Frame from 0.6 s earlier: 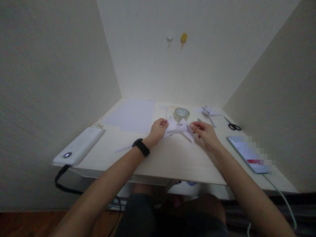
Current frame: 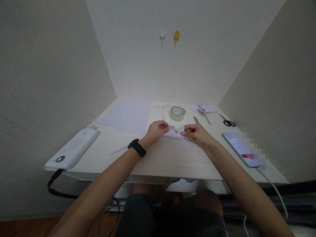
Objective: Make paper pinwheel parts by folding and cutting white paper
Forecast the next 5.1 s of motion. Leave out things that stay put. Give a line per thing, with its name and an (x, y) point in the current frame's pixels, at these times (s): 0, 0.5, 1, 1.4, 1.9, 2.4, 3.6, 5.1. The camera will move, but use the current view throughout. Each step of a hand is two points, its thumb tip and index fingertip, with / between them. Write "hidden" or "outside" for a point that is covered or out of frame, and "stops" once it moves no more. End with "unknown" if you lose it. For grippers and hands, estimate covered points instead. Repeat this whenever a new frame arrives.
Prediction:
left hand: (169, 130)/(169, 128) (168, 128)/(169, 126) (170, 125)/(170, 128) (170, 129)/(169, 129) (169, 128)/(169, 128) (172, 127)/(172, 125) (163, 124)/(162, 125) (161, 133)/(165, 130)
right hand: (180, 133)/(184, 134) (180, 133)/(182, 131) (178, 133)/(178, 128) (177, 135)/(177, 132) (177, 136)/(176, 134) (177, 133)/(178, 130) (178, 133)/(178, 131) (185, 135)/(184, 130)

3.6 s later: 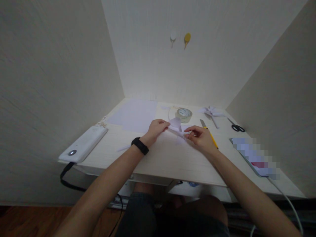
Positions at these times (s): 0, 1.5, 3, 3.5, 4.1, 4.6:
white folded paper pinwheel head: (179, 132) (181, 134) (184, 137) stops
left hand: (169, 125)/(168, 126) (168, 133)/(171, 130) (173, 136)/(178, 136) (180, 135)/(179, 132) stops
right hand: (184, 135)/(184, 133) (192, 137)/(191, 132) (189, 141)/(187, 130) stops

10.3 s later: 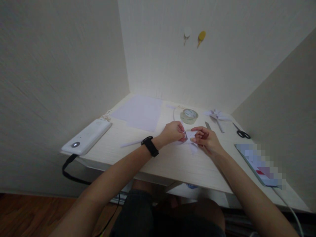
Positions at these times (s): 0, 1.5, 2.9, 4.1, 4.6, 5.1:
left hand: (184, 136)/(183, 133) (183, 135)/(183, 133) (183, 125)/(181, 119) (187, 132)/(186, 134) stops
right hand: (191, 140)/(193, 131) (188, 141)/(190, 133) (195, 137)/(199, 128) (192, 139)/(193, 130) stops

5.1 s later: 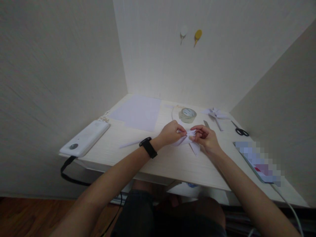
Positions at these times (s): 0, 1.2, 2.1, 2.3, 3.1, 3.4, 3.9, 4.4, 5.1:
white folded paper pinwheel head: (189, 137) (191, 132) stops
left hand: (185, 133)/(185, 133) (187, 127)/(188, 130) (183, 132)/(190, 125) (184, 132)/(190, 126) (186, 133)/(191, 127) (186, 133)/(191, 128) (182, 133)/(191, 127) (182, 134)/(191, 127) (185, 136)/(193, 129)
right hand: (189, 138)/(191, 130) (193, 134)/(196, 128) (194, 132)/(199, 121) (193, 132)/(199, 122) (193, 132)/(198, 123) (193, 132)/(198, 123) (194, 132)/(199, 124) (193, 132)/(198, 124) (192, 132)/(196, 126)

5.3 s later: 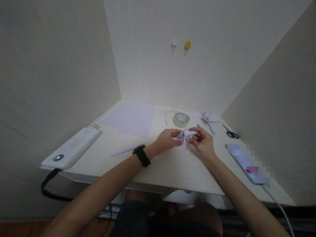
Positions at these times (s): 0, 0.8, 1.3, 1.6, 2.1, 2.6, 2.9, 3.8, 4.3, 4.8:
white folded paper pinwheel head: (184, 136) (183, 133) (184, 134) (183, 136) (184, 136) (182, 137) (186, 135) (204, 130) (195, 135) (195, 136)
thin rolled white paper stick: (128, 151) (128, 151) (128, 151) (128, 151) (128, 151) (128, 151) (128, 151) (133, 149) (136, 148) (161, 136)
left hand: (183, 143)/(186, 135) (186, 137)/(183, 132) (186, 137)/(182, 134) (186, 138)/(183, 133) (186, 139)/(183, 133) (187, 139)/(184, 132) (182, 134)/(180, 131) (160, 125)/(161, 123) (141, 149)/(140, 147) (167, 137)/(166, 137)
right hand: (185, 138)/(189, 131) (184, 136)/(195, 122) (185, 139)/(186, 134) (186, 139)/(186, 135) (184, 140)/(187, 136) (184, 139)/(184, 135) (187, 134)/(189, 134) (206, 128)/(208, 126) (197, 134)/(198, 130) (198, 137)/(197, 132)

